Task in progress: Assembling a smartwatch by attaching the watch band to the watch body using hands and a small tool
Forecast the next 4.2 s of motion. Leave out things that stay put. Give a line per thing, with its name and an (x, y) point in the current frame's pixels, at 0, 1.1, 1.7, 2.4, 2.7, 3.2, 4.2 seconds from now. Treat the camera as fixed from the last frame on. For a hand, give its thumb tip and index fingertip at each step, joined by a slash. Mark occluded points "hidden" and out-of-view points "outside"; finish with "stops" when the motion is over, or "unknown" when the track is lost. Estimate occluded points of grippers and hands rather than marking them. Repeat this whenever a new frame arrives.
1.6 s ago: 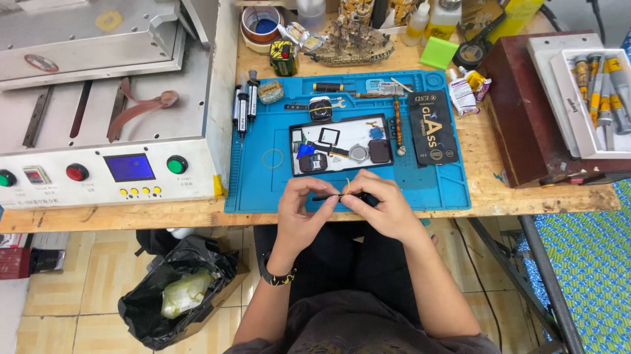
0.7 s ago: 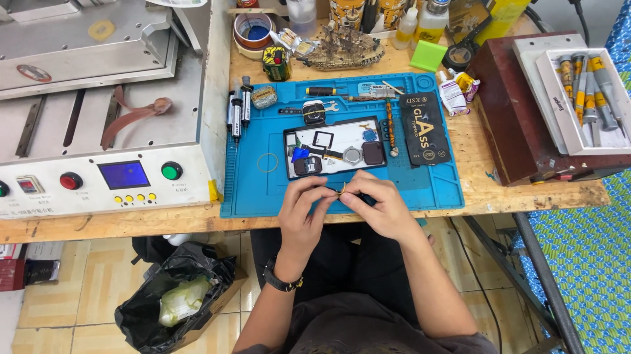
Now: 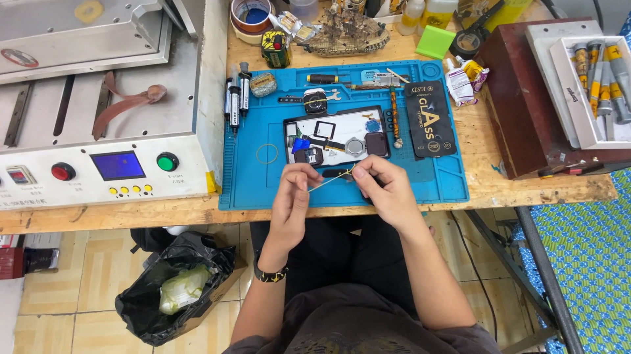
black wristwatch with blue-tinted face: (357, 179) (364, 194) (365, 196) (379, 206) (374, 194) (371, 190) (367, 187)
black watch wrapped in yellow rubber bands: (270, 272) outside (203, 352) (262, 198) stops
yellow rubber band piece: (331, 180) (256, 293) hidden hidden hidden hidden hidden
left hand: (303, 186)/(306, 192) (246, 283)/(241, 280) (137, 289)/(118, 301) (398, 163)/(377, 159) (384, 163)/(377, 155) (383, 161)/(379, 148) (381, 164)/(384, 153)
right hand: (356, 168)/(352, 183) (361, 178)/(365, 178) (363, 178)/(350, 175) (380, 176)/(375, 170) (381, 172)/(383, 145) (380, 176)/(388, 146) (381, 181)/(384, 152)

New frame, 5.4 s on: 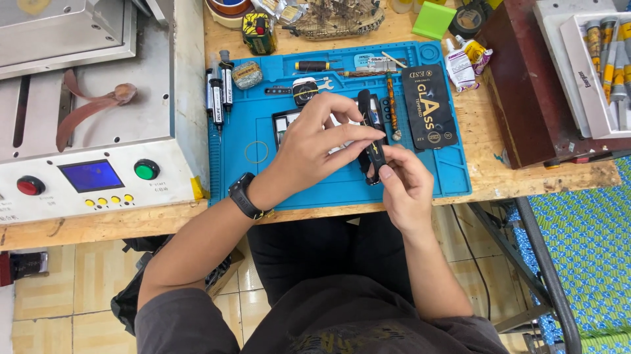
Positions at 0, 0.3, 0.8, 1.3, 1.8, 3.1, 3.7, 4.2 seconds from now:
black wristwatch with blue-tinted face: (373, 157) (368, 154) (366, 174) (364, 174) (362, 176) (364, 172) (355, 169) (389, 159)
left hand: (368, 137)/(377, 133) (364, 135)/(356, 93) (373, 143)/(381, 132) (377, 151)/(378, 139) (372, 146)/(378, 143) (379, 156)/(371, 148) (376, 154)/(368, 145) (377, 168)/(375, 165)
right hand: (381, 166)/(377, 149) (378, 169)/(373, 151) (374, 168)/(375, 150) (371, 169)/(372, 155) (372, 167)/(374, 155) (374, 162)/(375, 144) (364, 169)/(370, 139) (391, 161)/(386, 142)

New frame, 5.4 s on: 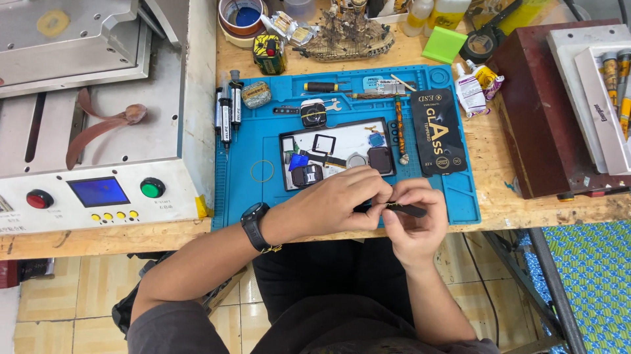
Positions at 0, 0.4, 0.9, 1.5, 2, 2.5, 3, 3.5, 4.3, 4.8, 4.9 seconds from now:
black wristwatch with blue-tinted face: (386, 206) (412, 201) (418, 206) (357, 191) (359, 208) (360, 203) stops
black watch wrapped in yellow rubber bands: (256, 227) (257, 227) (262, 233) (236, 222) (246, 269) (278, 294) (285, 278) (270, 275) (266, 277) (264, 335) (269, 327)
left hand: (381, 204)/(376, 208) (375, 192)/(372, 191) (370, 190)/(372, 186) (342, 140)/(341, 144) (251, 126)/(264, 149) (267, 153)/(271, 185) (296, 149)/(295, 168) (263, 153)/(276, 178) (282, 188)/(290, 202) (290, 280)/(290, 289) (289, 264)/(288, 278)
right hand: (383, 209)/(404, 201) (380, 197)/(391, 199) (372, 204)/(397, 208) (368, 191)/(385, 194) (376, 203)/(370, 208) (317, 292)/(329, 268) (305, 281)/(313, 271) (293, 275)/(298, 266) (282, 299)/(287, 276) (279, 341)/(300, 342) (282, 332)/(302, 335)

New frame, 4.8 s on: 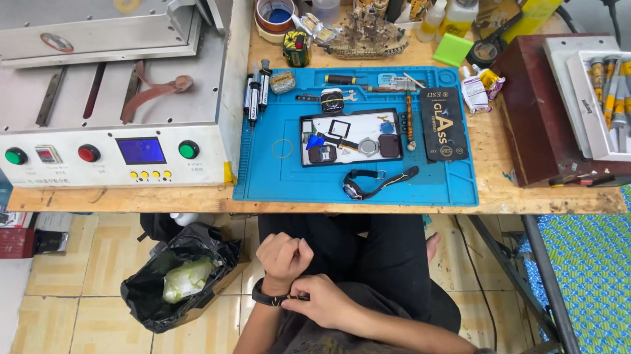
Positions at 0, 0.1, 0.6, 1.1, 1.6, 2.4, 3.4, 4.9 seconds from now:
black watch wrapped in yellow rubber bands: (269, 296) (274, 293) (287, 264) (281, 265) (289, 277) (298, 285) (302, 287) (304, 289)
left hand: (300, 239)/(298, 249) (298, 231)/(296, 245) (321, 202)/(314, 213) (323, 201)/(319, 210) (338, 238)/(332, 244) (342, 255)/(332, 265) (344, 255)/(333, 264) (342, 241)/(338, 253)
right hand: (283, 304)/(302, 306) (285, 299)/(304, 303) (284, 277)/(293, 262) (290, 267)/(288, 263) (304, 281)/(295, 279) (298, 292)/(296, 276) (298, 299)/(297, 287) (309, 295)/(302, 285)

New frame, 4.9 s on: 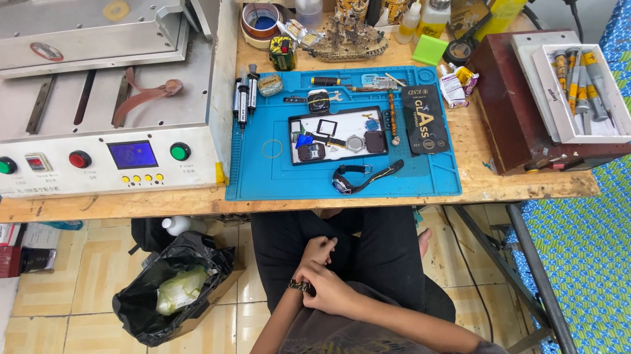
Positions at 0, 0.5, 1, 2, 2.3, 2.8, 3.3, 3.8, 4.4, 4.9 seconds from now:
black watch wrapped in yellow rubber bands: (300, 286) (287, 274) (318, 274) (341, 96) (331, 98) (334, 81) (336, 77) (341, 82) (337, 78) (336, 82)
left hand: (336, 240)/(332, 252) (322, 227)/(323, 238) (317, 290)/(324, 287) (352, 90)/(344, 88) (333, 86)/(334, 80) (338, 94)/(325, 86) (336, 89)/(331, 86) (339, 97)/(339, 96) (335, 95)/(335, 97) (339, 105)/(340, 106)
right hand: (305, 293)/(298, 282) (307, 282)/(306, 277) (347, 247)/(344, 244) (371, 131)/(340, 100) (344, 113)/(335, 113) (344, 108)/(338, 100) (343, 102)/(340, 93) (345, 101)/(342, 103) (350, 89)/(345, 98) (347, 98)/(340, 105)

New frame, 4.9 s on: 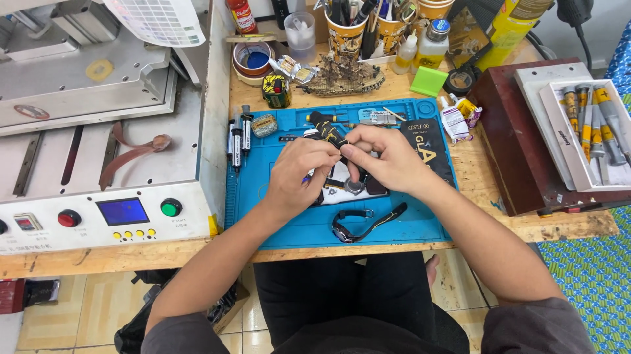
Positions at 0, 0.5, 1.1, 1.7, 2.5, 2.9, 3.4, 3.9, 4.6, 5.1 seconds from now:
black watch wrapped in yellow rubber bands: (331, 134) (333, 135) (347, 133) (335, 140) (347, 142) (344, 144) (344, 145) (341, 153) (345, 149) (342, 161)
left hand: (336, 158)/(336, 162) (349, 163)/(339, 167) (347, 154)/(348, 161) (353, 169)/(342, 168) (359, 180)/(340, 177) (359, 182)/(327, 189) (356, 183)/(324, 196) (351, 180)/(324, 200) (358, 179)/(367, 178) (355, 183)/(369, 182)
right hand: (344, 148)/(336, 156) (342, 150)/(346, 155) (350, 144)/(353, 144) (343, 149)/(348, 146) (347, 156)/(354, 159) (346, 157)/(353, 166) (344, 152)/(351, 167) (336, 154)/(341, 175) (344, 153)/(351, 173) (341, 162)/(349, 181)

